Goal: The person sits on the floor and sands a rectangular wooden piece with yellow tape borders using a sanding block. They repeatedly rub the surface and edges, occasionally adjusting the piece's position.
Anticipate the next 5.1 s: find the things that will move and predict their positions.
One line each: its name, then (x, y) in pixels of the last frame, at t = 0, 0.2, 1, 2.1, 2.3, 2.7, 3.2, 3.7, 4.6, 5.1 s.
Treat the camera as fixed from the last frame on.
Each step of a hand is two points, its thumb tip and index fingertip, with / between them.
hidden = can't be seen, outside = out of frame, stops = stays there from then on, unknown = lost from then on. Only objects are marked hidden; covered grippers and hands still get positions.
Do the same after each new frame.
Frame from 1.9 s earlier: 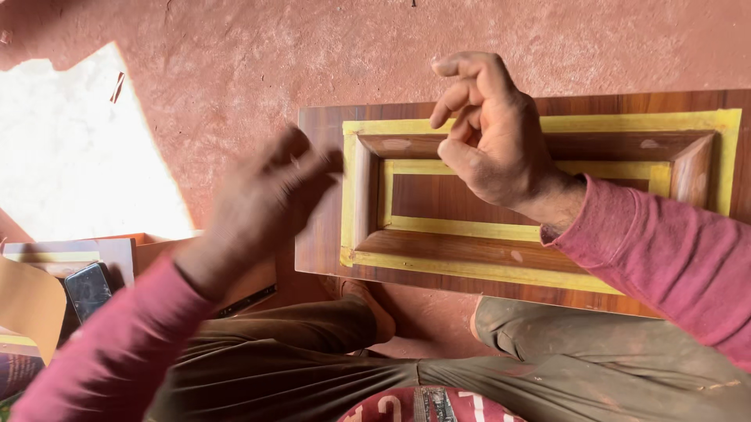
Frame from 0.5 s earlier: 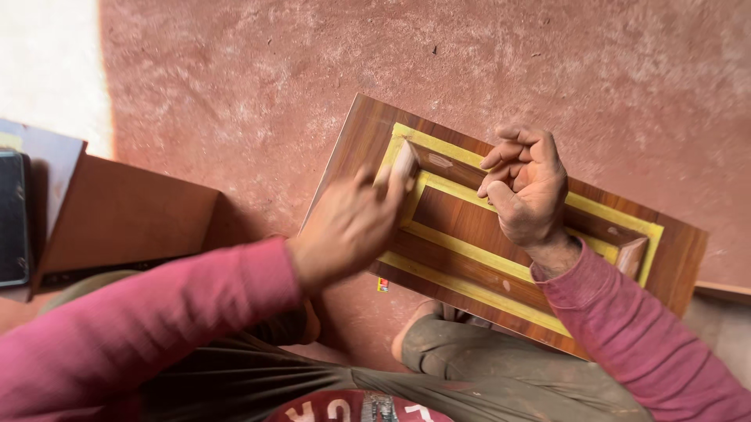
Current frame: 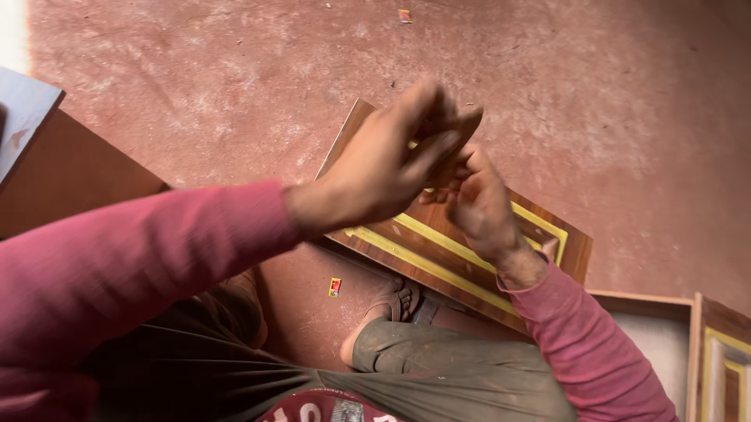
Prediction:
wooden drawer with yellow-taped front: (452, 223) (452, 223) (462, 256) (488, 264) (485, 260) (488, 261) (490, 263) (488, 262) (474, 265) (471, 266)
folded brown sandpaper: (461, 123) (505, 170) (486, 290) (404, 278) (412, 265) (390, 284) (389, 283) (407, 268) (437, 281) (453, 288)
left hand: (456, 137)/(443, 131) (456, 169)/(442, 157) (370, 147)/(348, 145) (390, 189)/(391, 159) (387, 186)/(390, 157) (394, 187)/(390, 156) (394, 189)/(389, 160) (393, 191)/(390, 159) (383, 185)/(384, 159) (386, 185)/(388, 156)
right hand: (453, 192)/(446, 163) (506, 186)/(513, 166) (488, 289)/(484, 286) (408, 288)/(400, 267) (414, 274)/(405, 262) (404, 282)/(401, 259) (400, 271)/(392, 257) (414, 265)/(403, 264) (481, 285)/(474, 286) (447, 302)/(438, 286)

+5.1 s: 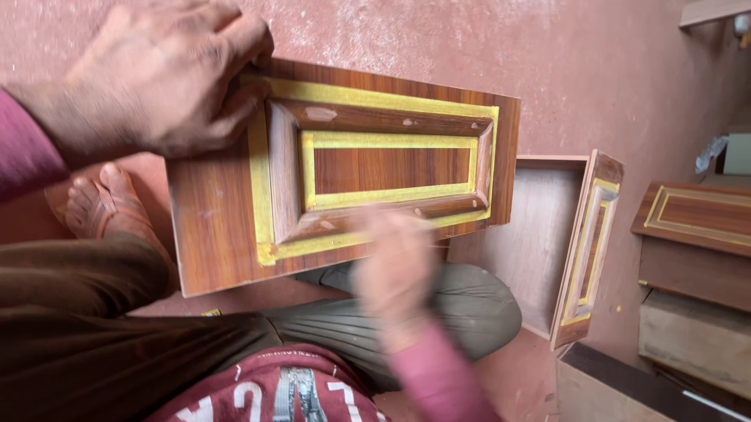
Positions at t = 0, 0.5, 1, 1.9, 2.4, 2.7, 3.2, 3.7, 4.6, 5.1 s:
wooden drawer with yellow-taped front: (393, 169) (393, 165) (397, 169) (382, 170) (373, 171) (377, 171) (379, 170) (379, 165) (381, 167) (386, 173)
folded brown sandpaper: (381, 220) (351, 223) (434, 215) (351, 226) (369, 225) (345, 224) (344, 224) (354, 224) (302, 230) (271, 233)
left hand: (253, 97)/(242, 44) (255, 91)/(241, 46) (261, 92)/(244, 50) (247, 103)/(224, 57) (251, 107)/(216, 51) (254, 106)/(220, 59) (255, 109)/(223, 59) (254, 104)/(222, 55) (244, 100)/(224, 62) (245, 99)/(227, 66)
right hand: (377, 238)/(363, 223) (356, 255)/(345, 226) (395, 259)/(418, 198) (329, 280)/(323, 219) (329, 278)/(323, 222) (328, 274)/(314, 220) (353, 237)/(316, 217) (357, 222)/(333, 223) (283, 250)/(342, 229) (290, 237)/(276, 129)

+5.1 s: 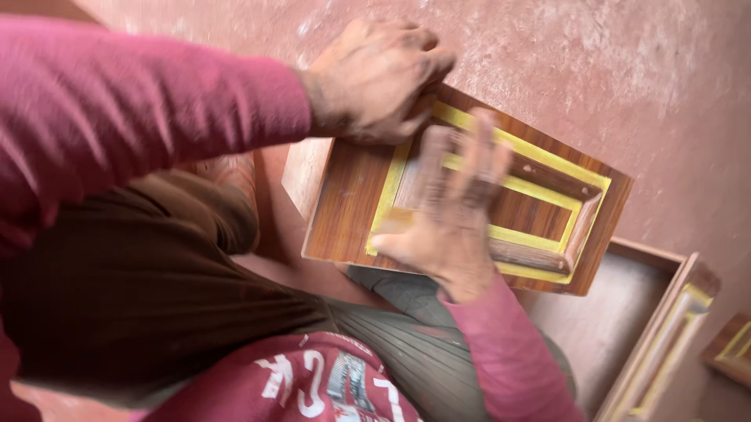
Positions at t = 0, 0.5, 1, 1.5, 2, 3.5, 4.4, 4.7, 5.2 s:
wooden drawer with yellow-taped front: (505, 209) (498, 204) (491, 206) (482, 203) (478, 208) (662, 326) (437, 202) (443, 201) (449, 204)
folded brown sandpaper: (397, 223) (430, 237) hidden hidden hidden (671, 360) hidden hidden hidden
left hand: (417, 104)/(417, 73) (422, 109)/(417, 74) (408, 91)/(408, 71) (413, 92)/(409, 59) (397, 104)/(424, 55) (649, 390)/(665, 333) (508, 290)/(547, 278) (542, 296)/(560, 280) (556, 291)/(546, 267)
right hand: (392, 231)/(469, 143) (387, 238)/(480, 144) (465, 270)/(497, 271) (441, 234)/(524, 174) (431, 237)/(480, 220) (639, 378)/(648, 361) (552, 225)/(536, 237) stops

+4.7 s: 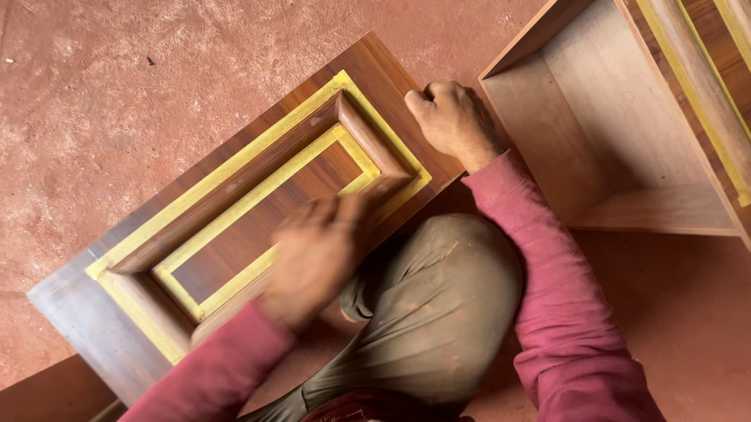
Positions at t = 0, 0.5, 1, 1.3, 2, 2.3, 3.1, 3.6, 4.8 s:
wooden drawer with yellow-taped front: (268, 220) (268, 220) (262, 221) (262, 225) (267, 234) (267, 235) (275, 238) (277, 239) (279, 225)
folded brown sandpaper: hidden hidden hidden hidden (308, 286) (316, 270) (334, 230) (359, 186) hidden
left hand: (374, 212)/(373, 180) (409, 178)/(379, 170) (401, 177)/(377, 175) (391, 192)/(378, 165) (286, 315)/(296, 283) (406, 204)/(411, 170) (306, 278)/(330, 230) (349, 218)/(368, 183) (378, 269)/(380, 244)
right hand: (416, 93)/(432, 112) (406, 101)/(428, 115) (410, 92)/(433, 113) (404, 92)/(427, 112) (401, 102)/(427, 117) (404, 97)/(429, 114) (412, 109)/(436, 120) (410, 107)/(433, 116) (419, 101)/(445, 114)

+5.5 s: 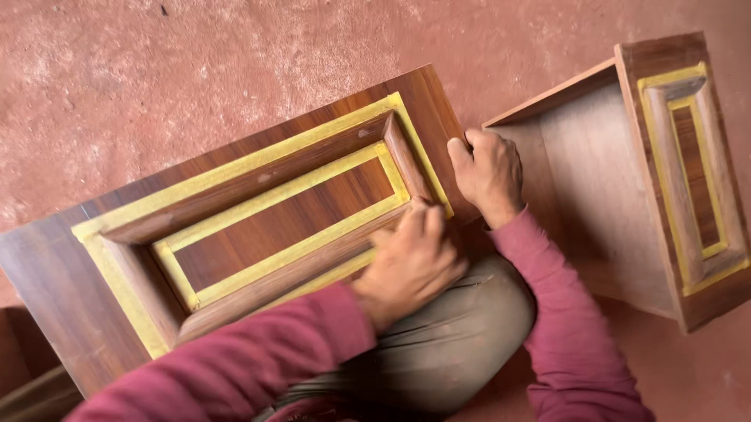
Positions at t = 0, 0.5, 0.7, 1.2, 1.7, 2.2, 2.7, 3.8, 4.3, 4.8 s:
wooden drawer with yellow-taped front: (285, 224) (287, 215) (285, 211) (288, 206) (287, 206) (285, 206) (257, 233) (234, 216) (239, 215) (232, 214)
folded brown sandpaper: hidden (368, 240) (400, 221) (397, 217) (383, 224) (382, 261) (380, 316) (398, 186) (395, 194) (411, 187)
left hand: (446, 267)/(427, 252) (431, 285)/(426, 252) (436, 268)/(417, 240) (456, 255)/(436, 235) (438, 261)/(427, 233) (411, 322)/(425, 284) (359, 330)/(351, 323) (237, 125)/(202, 151) (238, 122)/(211, 139) (231, 123)/(203, 144)
right hand: (455, 131)/(475, 149) (461, 129)/(478, 148) (461, 124)/(479, 143) (461, 122)/(480, 141) (463, 122)/(481, 140) (467, 122)/(485, 139) (404, 322)/(385, 249) (426, 199)/(371, 190) (420, 213)/(380, 190) (430, 208)/(411, 166)

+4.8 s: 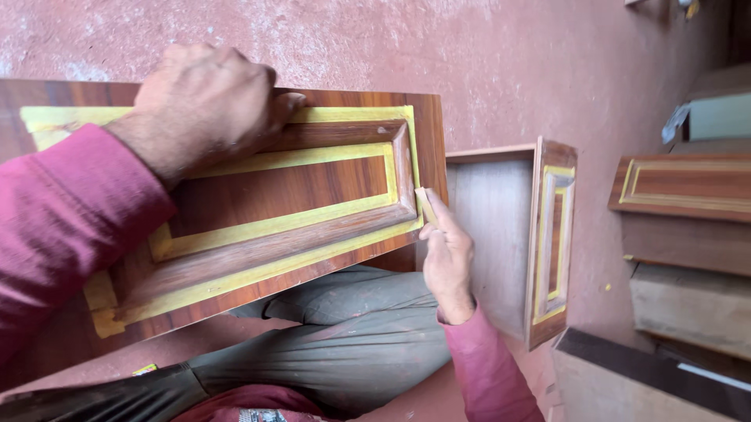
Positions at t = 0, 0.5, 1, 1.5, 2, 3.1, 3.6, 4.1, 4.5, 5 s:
wooden drawer with yellow-taped front: (282, 196) (288, 201) (288, 210) (294, 206) (291, 210) (295, 216) (296, 214) (291, 215) (271, 218) (271, 218)
folded brown sandpaper: (427, 207) (415, 193) (414, 138) (426, 164) (440, 236) (461, 254) (422, 146) (435, 196) (395, 176) (370, 176)
left hand: (303, 105)/(240, 115) (301, 109)/(240, 127) (300, 125)/(246, 116) (311, 123)/(257, 105) (310, 115)/(268, 105) (317, 138)/(268, 119) (311, 136)/(260, 133) (314, 126)/(256, 136) (367, 214)/(379, 141) (358, 192)/(365, 165)
right hand: (440, 228)/(433, 190) (422, 202)/(413, 170) (426, 159)/(408, 130) (436, 183)/(428, 145) (446, 238)/(429, 193) (474, 264)/(463, 235) (431, 152)/(412, 131) (456, 231)/(434, 187) (413, 188)/(403, 176) (381, 191)/(401, 158)

